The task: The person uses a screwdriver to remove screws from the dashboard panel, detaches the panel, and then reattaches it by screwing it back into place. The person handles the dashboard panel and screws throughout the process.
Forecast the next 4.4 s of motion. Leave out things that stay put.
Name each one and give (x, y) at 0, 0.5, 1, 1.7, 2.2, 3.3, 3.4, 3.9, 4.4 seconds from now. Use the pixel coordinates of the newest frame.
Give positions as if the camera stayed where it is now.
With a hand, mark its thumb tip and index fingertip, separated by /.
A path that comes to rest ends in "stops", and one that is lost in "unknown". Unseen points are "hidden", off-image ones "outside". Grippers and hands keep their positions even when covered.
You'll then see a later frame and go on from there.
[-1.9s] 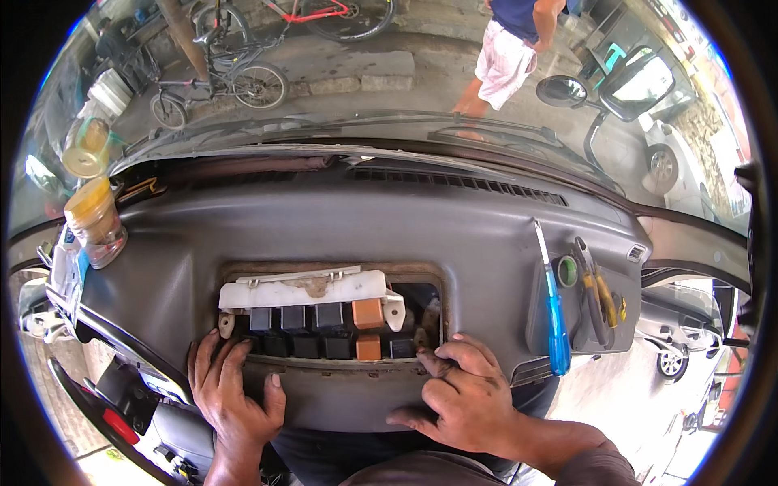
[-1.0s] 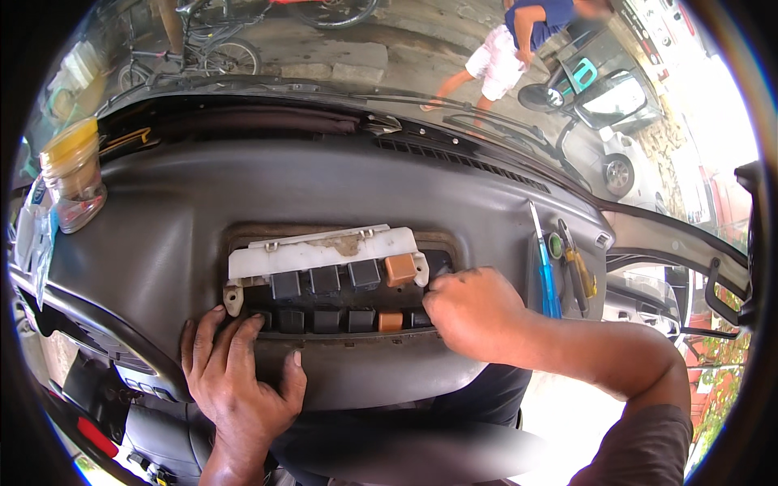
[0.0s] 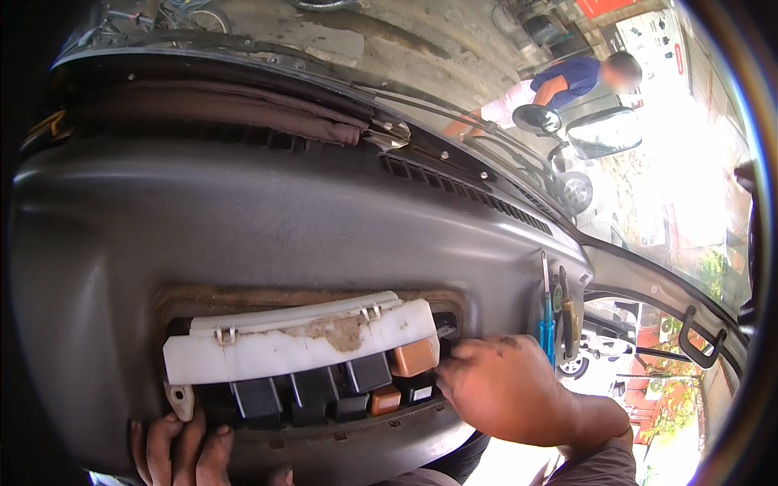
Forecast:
blue-handled screwdriver: (547, 316) (547, 316) (547, 316) (547, 316) (547, 316) (485, 398) (485, 398) (482, 389) (479, 396)
left hand: (285, 467)/(221, 429) (289, 482)/(225, 433) (289, 479)/(227, 435) (287, 476)/(230, 433) (266, 463)/(207, 425) (263, 459)/(211, 422) (267, 459)/(215, 423) (275, 460)/(217, 424) (275, 458)/(222, 427)
right hand: (460, 388)/(459, 383) (457, 422)/(464, 387) (443, 415)/(459, 399) (461, 384)/(462, 378) (468, 381)/(469, 356) (535, 427)/(546, 416) (534, 420)/(553, 417) (538, 403)/(520, 376) (529, 415)/(520, 393)

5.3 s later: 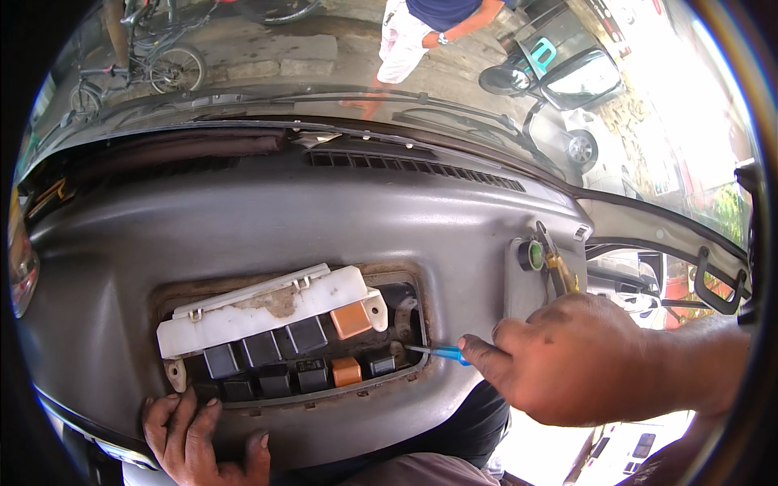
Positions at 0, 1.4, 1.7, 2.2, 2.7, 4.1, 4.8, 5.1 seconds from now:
blue-handled screwdriver: (451, 354) (443, 354) (466, 364) hidden hidden (429, 416) (442, 400) (360, 401)
left hand: (260, 429)/(213, 403) (251, 439)/(204, 412) (325, 464)/(273, 451) (424, 416)/(377, 329) (434, 412)/(392, 336) (302, 448)/(219, 353) (297, 443)/(248, 360) (291, 444)/(246, 347)
right hand: (514, 377)/(490, 346) (507, 370)/(460, 345) (515, 387)/(473, 361) (510, 361)/(508, 351) (508, 356)/(495, 348) (443, 434)/(437, 403) (439, 429)/(438, 396) (386, 420)/(386, 359)

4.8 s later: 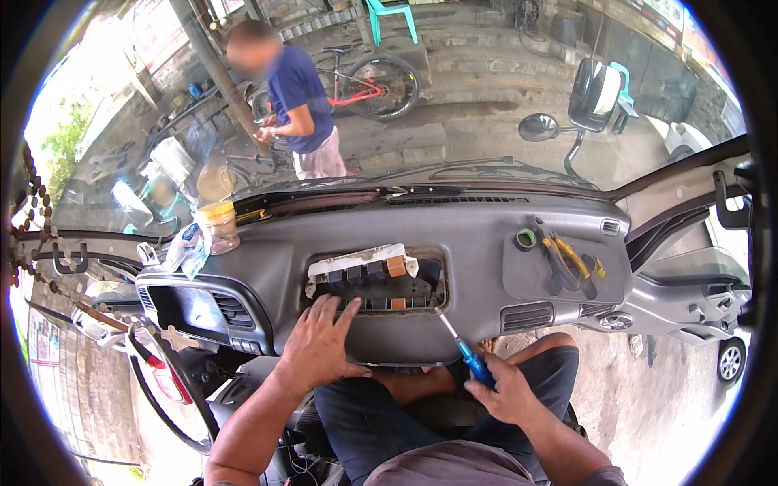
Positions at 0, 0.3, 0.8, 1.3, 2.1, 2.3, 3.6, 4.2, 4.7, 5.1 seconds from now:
blue-handled screwdriver: (467, 352) (404, 331) (400, 316) (475, 288) (460, 283) (461, 284) (462, 280) (466, 281) stops
left hand: (363, 372)/(350, 298) (359, 370)/(351, 295) (362, 367)/(351, 293) (243, 400)/(208, 377) (159, 355)/(166, 352) (160, 355)/(166, 353) (155, 359)/(163, 355) stops
right hand: (465, 384)/(470, 356) (421, 356)/(425, 307) (422, 356)/(430, 311) (458, 315)/(455, 296) (448, 306)/(448, 288) stops

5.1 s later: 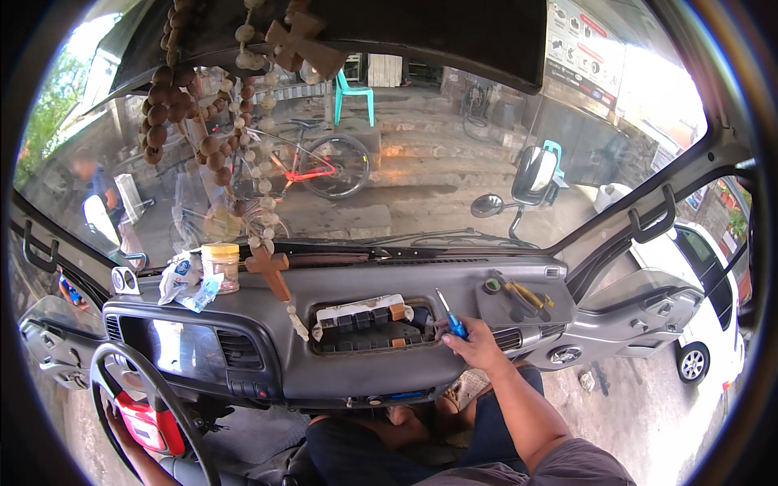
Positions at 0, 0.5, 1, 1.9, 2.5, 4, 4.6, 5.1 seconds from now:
blue-handled screwdriver: (452, 320) (451, 320) (448, 317) (509, 271) (509, 269) (463, 354) (466, 347) (483, 304)
small metal screw: hidden hidden hidden hidden hidden (401, 352) (408, 350) (421, 331)
left hand: (104, 404)/(111, 398) (104, 401)/(113, 397) (111, 399)/(123, 396) (155, 459)/(146, 460) (439, 397)/(442, 384) (401, 345)/(402, 340) (406, 352)/(408, 345) (419, 336)/(421, 327)
right hand: (442, 338)/(438, 326) (441, 337)/(438, 327) (442, 334)/(437, 319) (511, 289)/(518, 282) (518, 282)/(520, 275) (478, 364)/(469, 344) (484, 356)/(475, 339) (485, 313)/(493, 286)

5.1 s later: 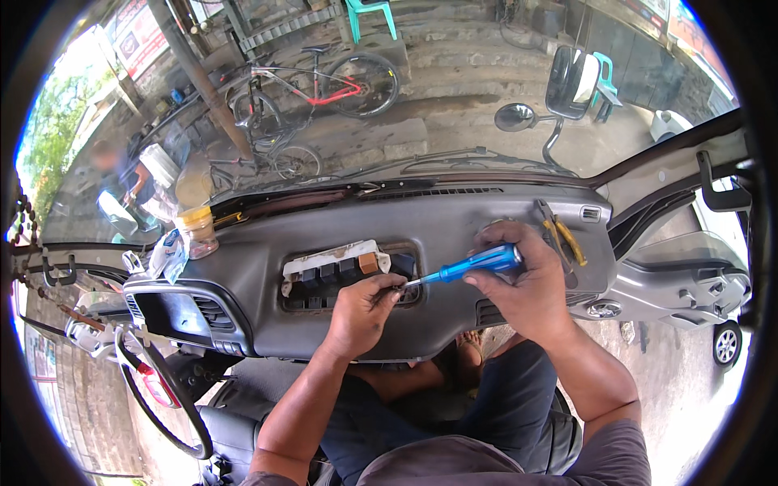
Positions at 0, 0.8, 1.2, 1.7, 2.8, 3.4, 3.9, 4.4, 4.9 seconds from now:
blue-handled screwdriver: (462, 270) (422, 263) (411, 259) (416, 242) (395, 267) (400, 260) (400, 271) (400, 282) (400, 293)
left hand: (396, 293)/(401, 281) (394, 313)/(408, 288) (398, 302)/(407, 295) (403, 299)/(408, 294) (408, 303)/(407, 298) (408, 307)/(410, 296) (407, 308)/(409, 302) (414, 309)/(417, 290) (424, 296)/(419, 287)
right hand: (463, 283)/(480, 243) (415, 276)/(413, 245) (404, 271)/(401, 245) (411, 263)/(406, 227) (400, 278)/(392, 242) (404, 272)/(394, 242) (416, 295)/(411, 274) (408, 299)/(407, 281) (399, 296)/(398, 267)

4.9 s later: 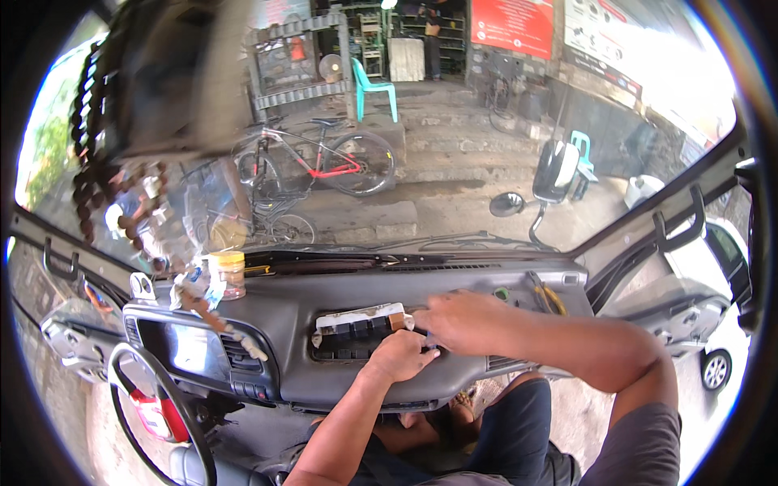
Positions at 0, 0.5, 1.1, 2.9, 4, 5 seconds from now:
blue-handled screwdriver: (430, 341) (437, 332) (437, 331) (431, 340) (446, 332) (445, 334)
right hand: (430, 343)/(429, 321) (434, 338)/(438, 318) (442, 334)/(446, 313) (432, 334)/(435, 325) (460, 335)/(460, 316) (465, 334)/(464, 324)

